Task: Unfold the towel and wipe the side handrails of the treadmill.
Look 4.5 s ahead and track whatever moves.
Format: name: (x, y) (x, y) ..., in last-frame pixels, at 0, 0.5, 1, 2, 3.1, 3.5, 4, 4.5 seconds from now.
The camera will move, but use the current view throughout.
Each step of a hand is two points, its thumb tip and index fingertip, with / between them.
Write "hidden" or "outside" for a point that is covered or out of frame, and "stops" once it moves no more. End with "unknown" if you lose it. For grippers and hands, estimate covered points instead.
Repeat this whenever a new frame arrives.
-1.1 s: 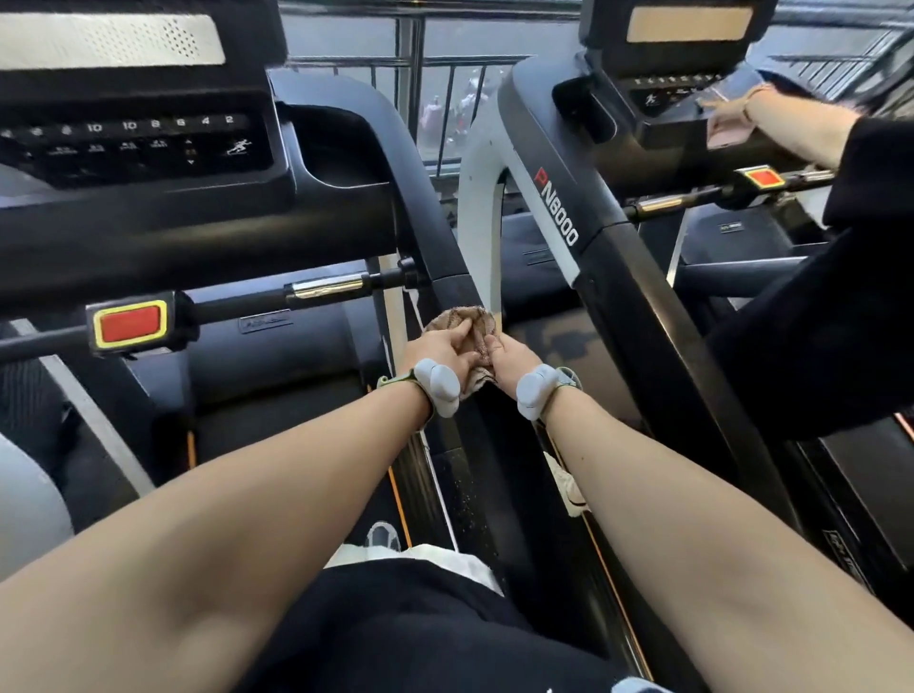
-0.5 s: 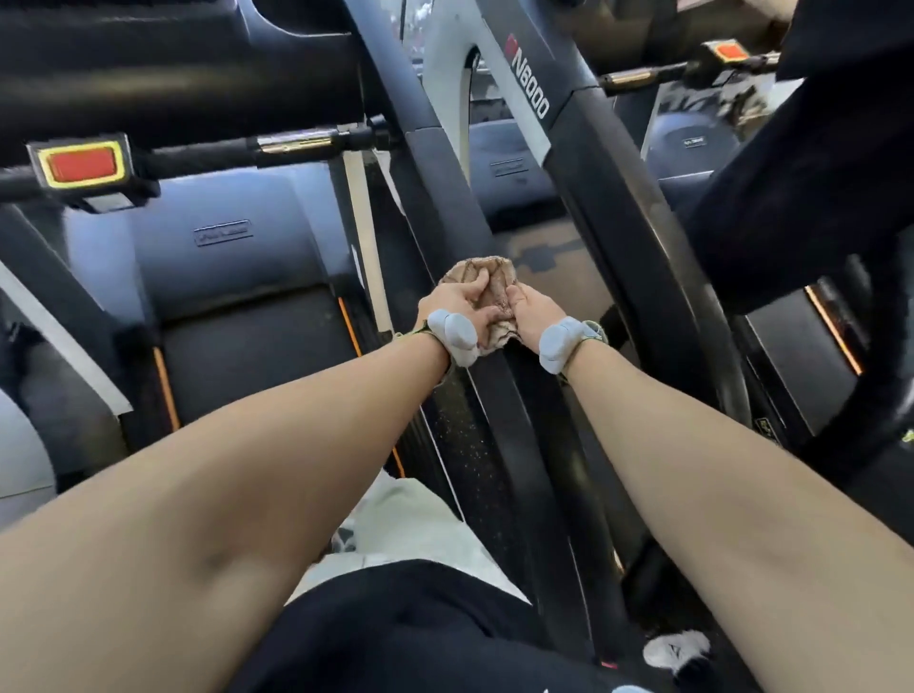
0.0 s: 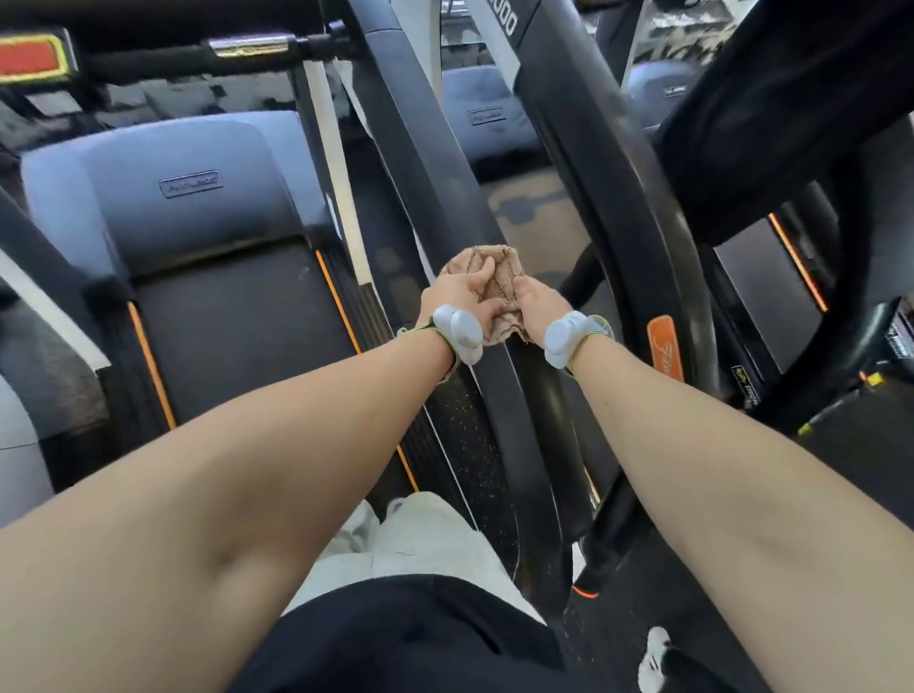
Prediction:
brown lattice-patterned towel: (493, 283) (533, 382) (557, 470) (564, 559) (408, 506) (197, 371) (7, 209) outside
left hand: (499, 295)/(494, 257) (542, 394)/(536, 352) (563, 490)/(566, 455) (551, 577)/(558, 554) (396, 419)/(389, 433) (179, 306)/(210, 300) outside outside
right hand: (518, 282)/(500, 296) (560, 366)/(543, 381) (577, 463)/(561, 448) (575, 560)/(574, 554) (391, 483)/(384, 453) (212, 366)/(235, 328) (29, 150)/(37, 139) outside

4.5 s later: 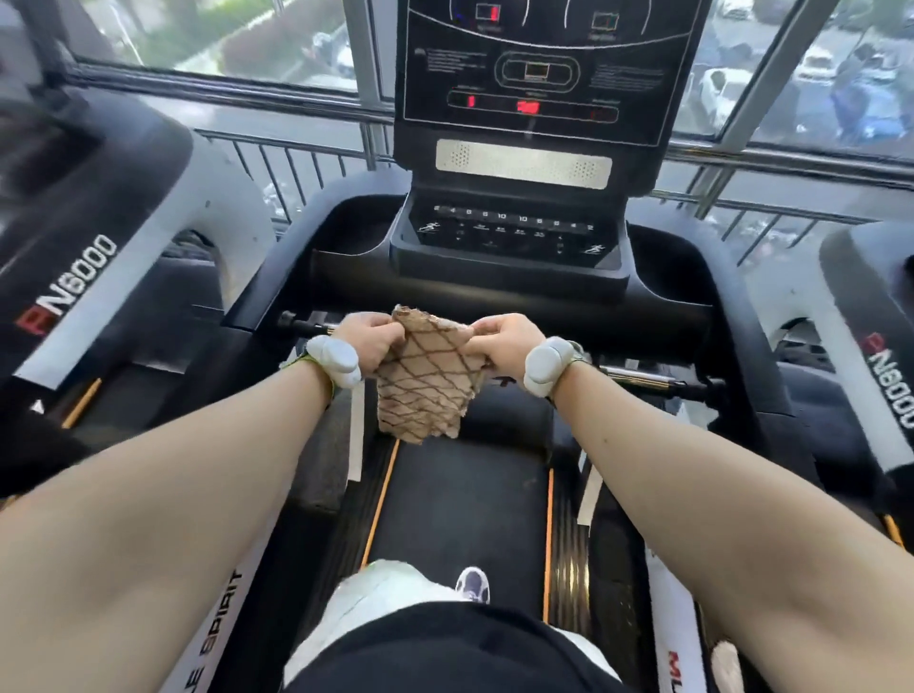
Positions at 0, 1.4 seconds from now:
brown lattice-patterned towel: (427, 373) (368, 349)
left hand: (397, 343)/(407, 344) (362, 315)/(365, 320)
right hand: (466, 354)/(459, 351) (387, 319)/(395, 328)

